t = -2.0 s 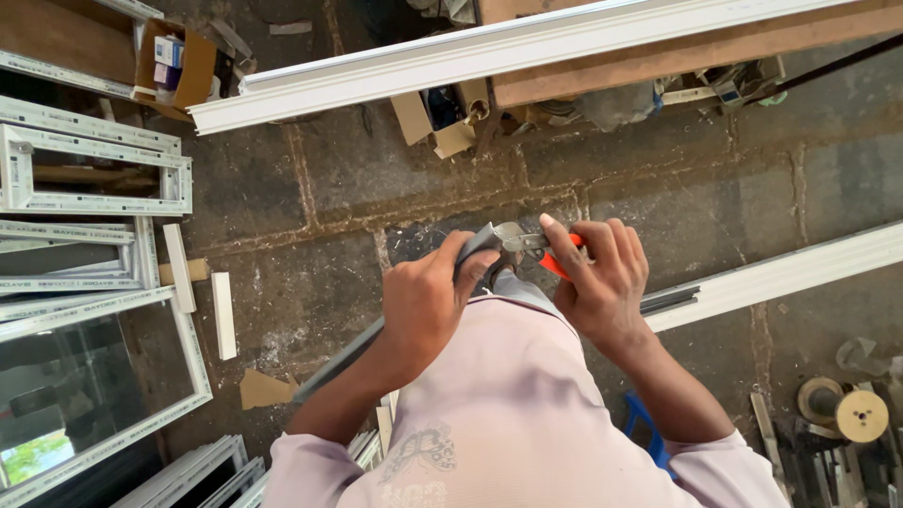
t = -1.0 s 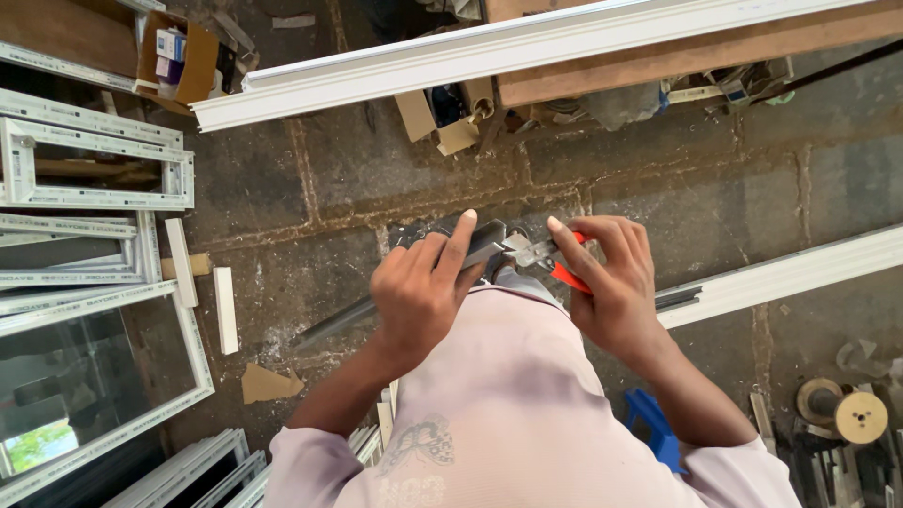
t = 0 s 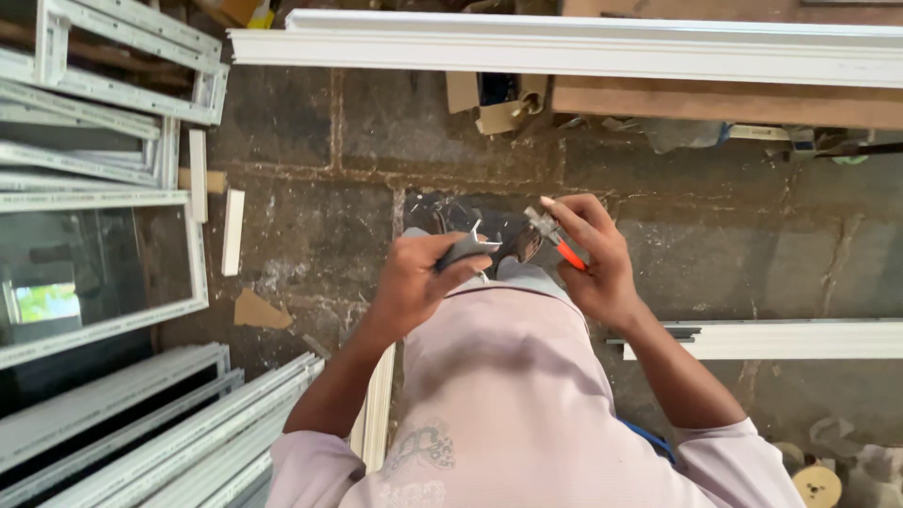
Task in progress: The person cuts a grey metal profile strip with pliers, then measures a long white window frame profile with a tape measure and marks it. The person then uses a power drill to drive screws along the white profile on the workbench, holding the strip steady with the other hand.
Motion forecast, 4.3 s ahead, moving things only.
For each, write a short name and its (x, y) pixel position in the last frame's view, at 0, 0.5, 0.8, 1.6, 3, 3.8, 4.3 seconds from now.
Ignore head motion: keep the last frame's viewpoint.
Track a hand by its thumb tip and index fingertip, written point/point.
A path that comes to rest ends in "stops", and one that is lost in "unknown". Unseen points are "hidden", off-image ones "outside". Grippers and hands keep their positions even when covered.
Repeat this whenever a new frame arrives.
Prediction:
red-handled cutting pliers: (557, 240) (475, 136) outside hidden outside hidden hidden
grey metal profile strip: (444, 261) (332, 178) (324, 141) outside (360, 35) (372, 50) (288, 114)
left hand: (489, 262)/(481, 254) (345, 169)/(347, 170) (327, 137)/(321, 153) (324, 51)/(340, 31) (368, 69)/(362, 64) (365, 72)/(371, 70) (388, 94)/(413, 63)
right hand: (571, 260)/(544, 200) (471, 160)/(479, 132) outside (378, 87)/(376, 93) (388, 62)/(399, 84) (291, 63)/(322, 84) (253, 111)/(257, 112)

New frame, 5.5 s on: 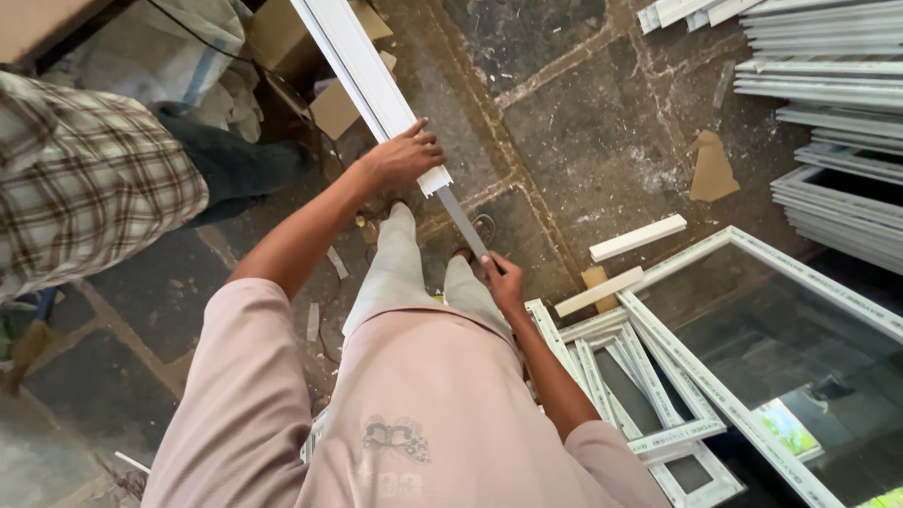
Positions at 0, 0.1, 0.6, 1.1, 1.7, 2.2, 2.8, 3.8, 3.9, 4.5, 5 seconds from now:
grey metal profile strip: (467, 230) (468, 233) (459, 218) (473, 249) (448, 203) hidden hidden hidden hidden hidden hidden
blue tape measure: hidden hidden hidden hidden hidden hidden hidden outside outside (440, 201) (454, 256)
left hand: (419, 177)/(442, 162) (416, 177)/(443, 161) (415, 180)/(441, 162) (412, 190)/(443, 167) (418, 188)/(446, 168) (421, 177)/(443, 158) (420, 166)/(431, 139) outside outside (462, 198)/(459, 161) (470, 212)/(469, 217)
right hand: (484, 258)/(483, 254) (483, 261)/(483, 256) (461, 224)/(466, 220) (512, 289)/(509, 295) (472, 194)/(452, 190) (465, 174)/(443, 170) (463, 158)/(447, 159) (481, 25)/(486, 35) (475, 7)/(479, 11) (487, 163)/(466, 180) (469, 221)/(476, 188)

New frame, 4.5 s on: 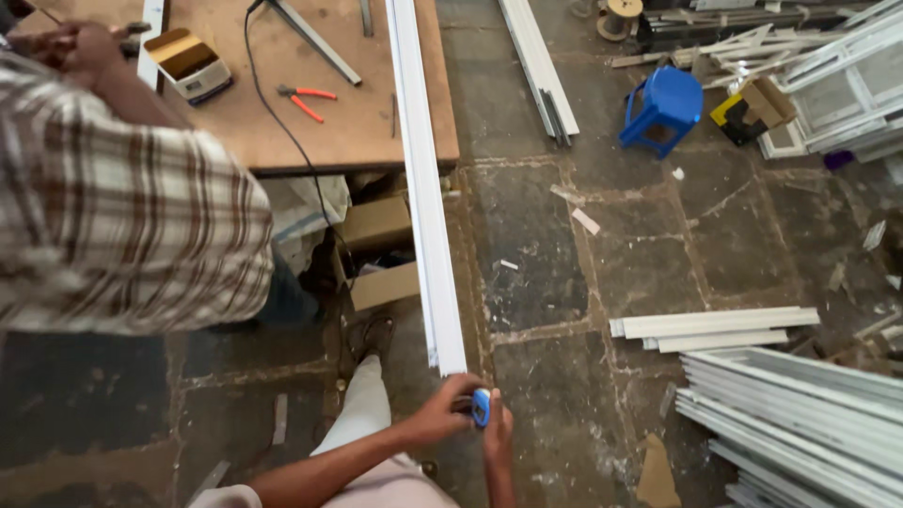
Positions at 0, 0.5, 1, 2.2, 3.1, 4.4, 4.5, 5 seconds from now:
blue tape measure: (481, 408) (476, 443) (475, 460) outside (474, 507) (465, 417) (465, 412) (470, 479)
left hand: (473, 412)/(481, 381) (469, 428)/(464, 431) (433, 322)/(439, 335) (458, 416)/(452, 427) (432, 405)/(419, 415) (464, 393)/(458, 402) (466, 387)/(462, 392) (454, 383)/(449, 390)
right hand: (499, 392)/(473, 397) (475, 435)/(486, 408) (475, 443)/(467, 441) outside (470, 490)/(474, 491) (462, 403)/(465, 410) (460, 396)/(465, 405) (463, 459)/(466, 461)

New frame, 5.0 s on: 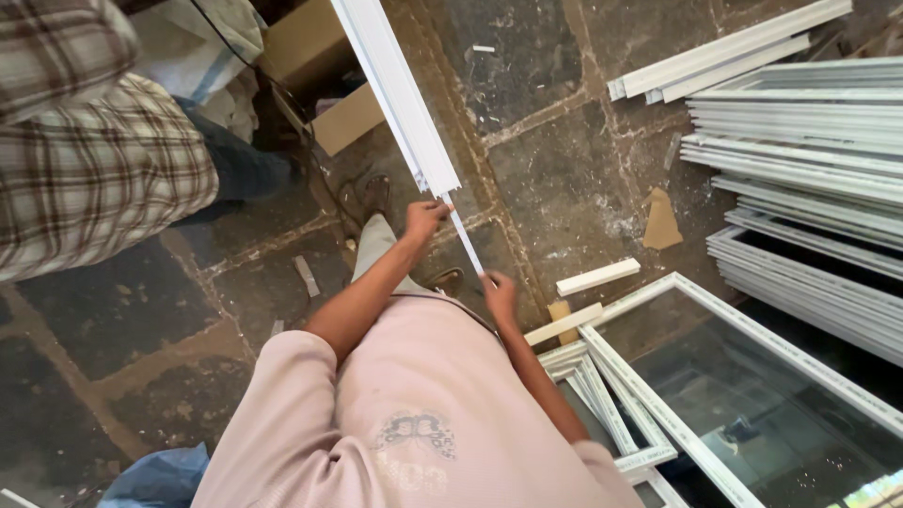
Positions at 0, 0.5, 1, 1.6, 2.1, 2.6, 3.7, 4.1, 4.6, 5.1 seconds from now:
blue tape measure: (490, 284) (524, 345) (494, 289) (464, 220) (465, 223) (518, 342) (508, 324) (494, 294) (465, 232) (460, 223)
left hand: (451, 205)/(448, 212) (450, 217)/(444, 223) (417, 225)/(414, 227) (439, 214)/(439, 209) (447, 207)/(447, 209) (444, 203)/(442, 206) (392, 225)/(391, 232) (375, 223)/(375, 224) (404, 229)/(402, 228) (448, 209)/(445, 219)
right hand: (479, 269)/(483, 269) (518, 335)/(518, 334) (484, 279)/(487, 276) (455, 210)/(459, 213) (456, 213)/(460, 214) (510, 334)/(511, 335) (500, 313)/(501, 312) (485, 284)/(488, 281) (457, 223)/(460, 224) (452, 212)/(456, 213)

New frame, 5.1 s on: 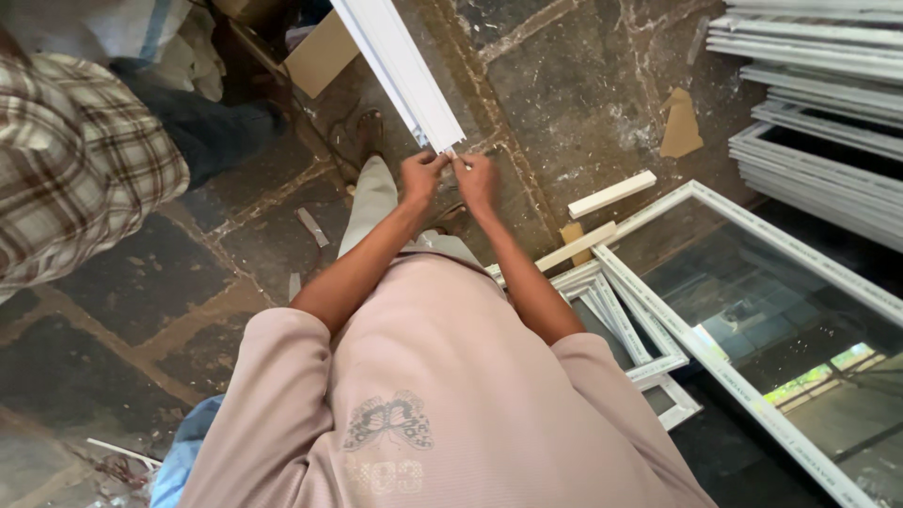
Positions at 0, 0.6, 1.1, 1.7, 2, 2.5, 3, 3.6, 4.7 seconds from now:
blue tape measure: (464, 167) (499, 233) (487, 222) (489, 219) (515, 251) (493, 215) (497, 210) (492, 204) (471, 161)
left hand: (449, 153)/(447, 163) (440, 151)/(435, 157) (436, 151)/(432, 154) (442, 151)/(436, 159) (419, 174)/(415, 170) (403, 168)/(400, 164) (385, 163)/(382, 160) (385, 166)/(382, 164) (359, 167)/(357, 166)
right hand: (454, 157)/(458, 156) (487, 223)/(491, 220) (477, 211)/(478, 210) (481, 210)/(483, 209) (505, 240)/(509, 240) (484, 202)/(487, 202) (487, 198)/(493, 199) (481, 192)/(485, 193) (457, 148)/(466, 158)

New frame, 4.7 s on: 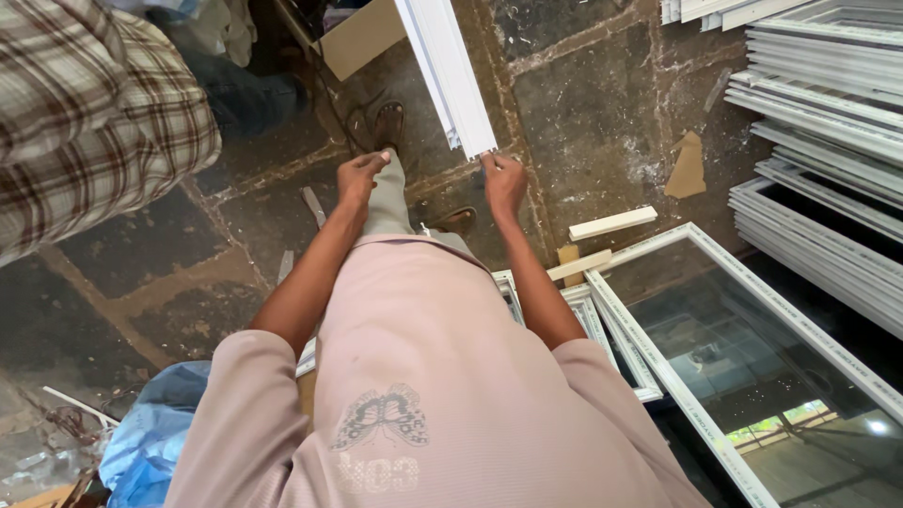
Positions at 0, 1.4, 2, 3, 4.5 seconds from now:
blue tape measure: (497, 169) (495, 176) (489, 174) (517, 273) (517, 165)
left hand: (387, 157)/(384, 156) (375, 159)/(372, 159) (375, 157)/(370, 155) (396, 193)/(394, 198) (469, 123)/(465, 118)
right hand: (486, 154)/(493, 166) (486, 163)/(492, 173) (478, 159)/(484, 167) (510, 264)/(512, 261) (503, 162)/(508, 152)

